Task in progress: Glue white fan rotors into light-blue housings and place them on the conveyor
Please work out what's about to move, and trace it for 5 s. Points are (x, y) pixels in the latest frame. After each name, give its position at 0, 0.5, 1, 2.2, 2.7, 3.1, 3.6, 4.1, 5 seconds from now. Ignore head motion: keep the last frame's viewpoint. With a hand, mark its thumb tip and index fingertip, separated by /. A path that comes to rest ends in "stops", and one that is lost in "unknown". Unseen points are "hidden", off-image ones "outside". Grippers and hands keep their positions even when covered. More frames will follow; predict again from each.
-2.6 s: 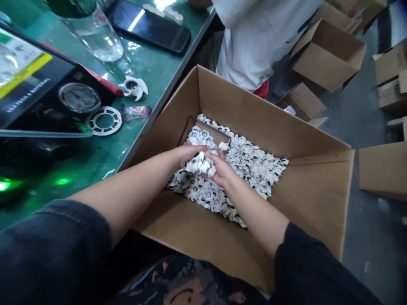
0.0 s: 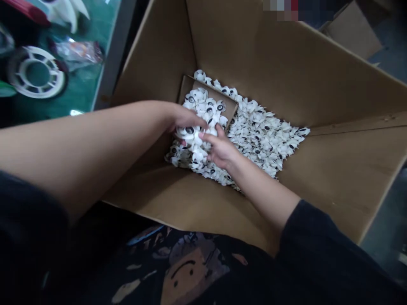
small cardboard tray: (207, 108) (217, 118) (200, 119) hidden hidden hidden hidden hidden hidden
left hand: (208, 124)/(202, 119) (213, 79)/(197, 58) (233, 201)/(236, 161) unknown
right hand: (197, 133)/(214, 123) (221, 120)/(237, 106) (220, 121)/(222, 121) unknown

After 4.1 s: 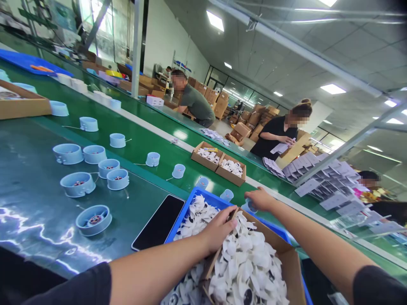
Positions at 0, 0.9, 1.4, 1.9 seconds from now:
small cardboard tray: (251, 265) (244, 257) (237, 251) hidden
bunch of light-blue housings: (248, 206) (202, 186) (161, 169) (117, 200)
left hand: (237, 222)/(236, 207) (238, 231)/(236, 209) (241, 233)/(240, 211) unknown
right hand: (245, 205)/(245, 199) (209, 198)/(208, 194) (171, 175)/(170, 171) (159, 205)/(144, 188)

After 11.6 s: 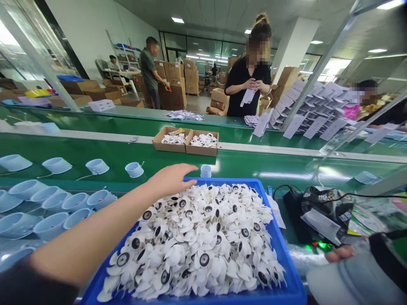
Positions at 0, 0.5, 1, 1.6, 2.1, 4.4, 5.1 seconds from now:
white glue dispenser with green lid: hidden hidden (292, 197) (277, 205) (312, 222) (358, 223) (275, 227)
light-blue housing: (205, 171) (210, 158) (223, 261) (227, 270) (166, 241) (219, 176) (219, 176)
light-blue housing: (134, 169) (134, 169) (134, 169) (134, 169) (134, 169) (182, 230) (221, 291)
left hand: (197, 181)/(198, 168) (212, 168)/(209, 156) (233, 292)/(235, 238) (243, 295)/(238, 254) (176, 261)/(169, 225) (186, 244)/(192, 208) outside/(231, 269)

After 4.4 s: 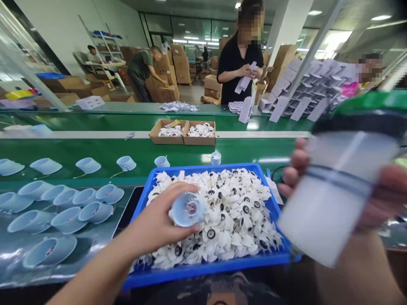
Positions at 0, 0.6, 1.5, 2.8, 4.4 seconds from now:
white glue dispenser with green lid: (340, 182) (267, 187) (321, 188) (321, 188) hidden
light-blue housing: (188, 209) (227, 248) (157, 216) (192, 220) (196, 163)
light-blue housing: (162, 162) (162, 162) (162, 162) (162, 162) (192, 232)
white fan rotor: hidden hidden hidden (218, 209) (196, 161)
left hand: (193, 221)/(195, 191) (241, 264)/(234, 235) (176, 225)/(168, 201) (199, 235)/(200, 203) (185, 246)/(198, 210)
right hand: (365, 165)/(290, 152) (321, 147)/(261, 147) (257, 209)/(254, 200) (211, 218)/(211, 205) unknown

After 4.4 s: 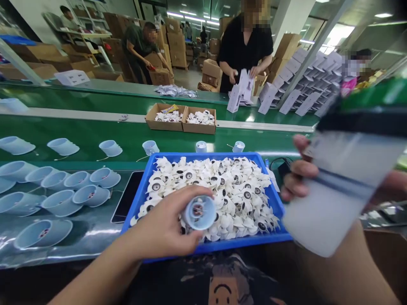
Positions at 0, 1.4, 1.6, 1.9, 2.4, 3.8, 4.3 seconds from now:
white glue dispenser with green lid: hidden (336, 176) (309, 183) (309, 183) (309, 183) (309, 183) hidden
light-blue housing: (200, 213) (142, 210) (158, 206) (150, 209) (169, 207) (207, 146) (202, 149)
white fan rotor: hidden hidden hidden hidden (221, 191) (208, 144) (202, 146)
left hand: (194, 225)/(206, 192) (160, 217)/(155, 186) (171, 215)/(167, 183) (162, 218)/(162, 187) (172, 216)/(169, 187) (213, 145)/(211, 139) (97, 177)/(90, 170)

